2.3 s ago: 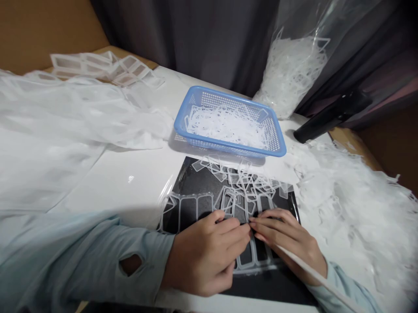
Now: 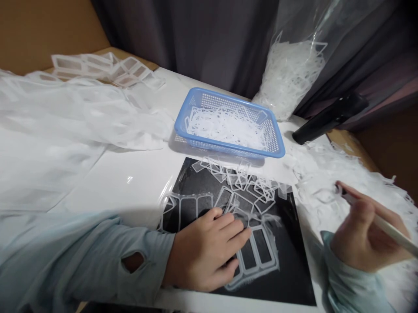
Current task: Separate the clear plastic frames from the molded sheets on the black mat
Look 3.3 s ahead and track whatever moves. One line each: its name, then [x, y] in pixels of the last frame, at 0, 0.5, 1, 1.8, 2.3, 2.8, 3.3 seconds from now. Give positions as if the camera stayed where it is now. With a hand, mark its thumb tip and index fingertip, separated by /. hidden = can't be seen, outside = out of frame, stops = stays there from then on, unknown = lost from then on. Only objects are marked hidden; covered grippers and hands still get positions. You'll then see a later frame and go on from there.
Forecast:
long thin metal tool: [385, 226] [321, 252] [317, 240] [305, 255] [287, 291] [354, 245] [393, 233]
left hand: [241, 261]/[254, 234] [248, 288]/[250, 274] [241, 302]/[228, 298] [241, 275]/[233, 270] [237, 286]/[238, 272] [235, 288]/[232, 279] [236, 286]/[233, 276]
right hand: [346, 203]/[342, 190] [271, 238]/[258, 235] [272, 216]/[263, 208] [257, 246]/[249, 240] [251, 250]/[242, 241] [301, 207]/[296, 195] [364, 214]/[360, 194]

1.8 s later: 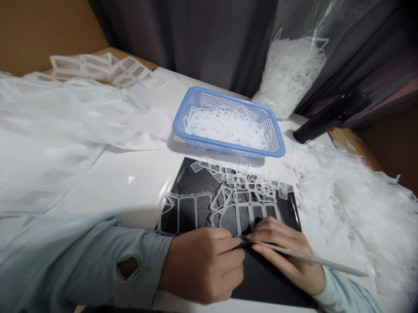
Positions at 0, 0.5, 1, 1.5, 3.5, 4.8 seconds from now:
long thin metal tool: [306, 257] [287, 294] [356, 248] [397, 235] hidden [377, 246]
left hand: [240, 277]/[232, 272] [236, 288]/[237, 274] [233, 290]/[231, 280] [235, 288]/[232, 277] [239, 263]/[245, 252] [237, 262]/[251, 248]
right hand: [256, 248]/[248, 241] [250, 251]/[241, 242] [302, 208]/[297, 196] [366, 215]/[363, 195] unknown

